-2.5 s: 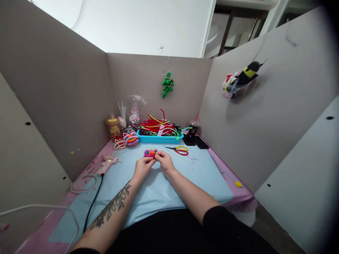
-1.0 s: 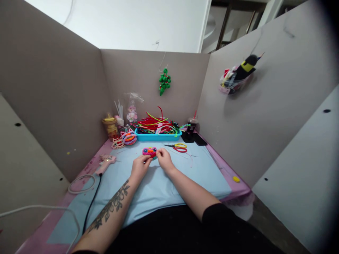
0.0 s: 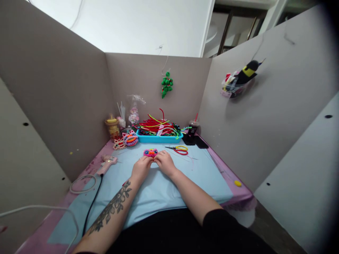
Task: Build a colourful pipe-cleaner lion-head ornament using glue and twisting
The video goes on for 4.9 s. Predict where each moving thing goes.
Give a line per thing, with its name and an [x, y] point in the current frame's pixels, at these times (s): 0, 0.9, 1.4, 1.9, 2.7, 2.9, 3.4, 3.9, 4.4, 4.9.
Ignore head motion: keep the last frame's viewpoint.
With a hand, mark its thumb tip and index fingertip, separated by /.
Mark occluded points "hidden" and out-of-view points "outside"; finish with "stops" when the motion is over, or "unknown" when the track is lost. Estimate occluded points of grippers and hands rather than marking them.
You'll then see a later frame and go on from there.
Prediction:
right hand: [154, 160]/[153, 161] [154, 153]/[156, 156] [154, 159]/[152, 153] [152, 161]/[152, 162] [154, 157]/[153, 159] [154, 157]/[154, 159] [155, 156]/[155, 157] [154, 154]/[155, 155] [156, 156]/[154, 156] [159, 154]/[158, 157]

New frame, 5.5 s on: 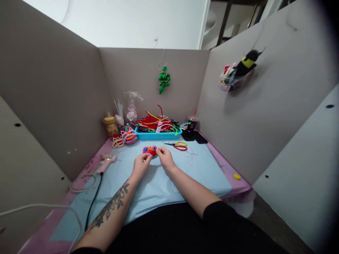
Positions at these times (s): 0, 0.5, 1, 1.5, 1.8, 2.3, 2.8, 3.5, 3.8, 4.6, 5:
right hand: [156, 149]/[157, 152] [156, 151]/[154, 149] [153, 157]/[152, 158] [155, 155]/[155, 157] [154, 152]/[155, 154] [152, 148]/[154, 151] [151, 148]/[152, 149] [152, 149]/[152, 149] [152, 152]/[152, 155] [153, 154]/[149, 153] [154, 153]/[150, 153]

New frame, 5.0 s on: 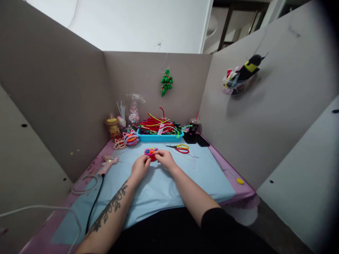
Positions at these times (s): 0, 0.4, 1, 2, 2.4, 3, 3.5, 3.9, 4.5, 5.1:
right hand: [156, 156]/[152, 155] [156, 154]/[156, 158] [155, 154]/[154, 158] [154, 155]/[153, 158] [154, 153]/[153, 157] [155, 152]/[154, 155] [154, 154]/[152, 156] [154, 154]/[152, 156] [150, 160]/[151, 146] [151, 157]/[153, 147]

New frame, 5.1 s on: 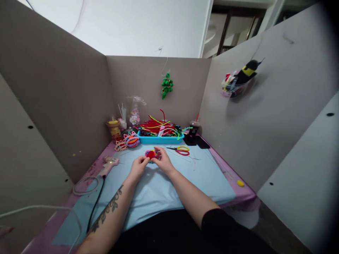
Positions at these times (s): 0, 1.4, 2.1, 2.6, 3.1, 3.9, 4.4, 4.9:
right hand: [152, 159]/[154, 148] [151, 157]/[153, 160] [154, 156]/[152, 154] [152, 158]/[150, 153] [153, 157]/[151, 154] stops

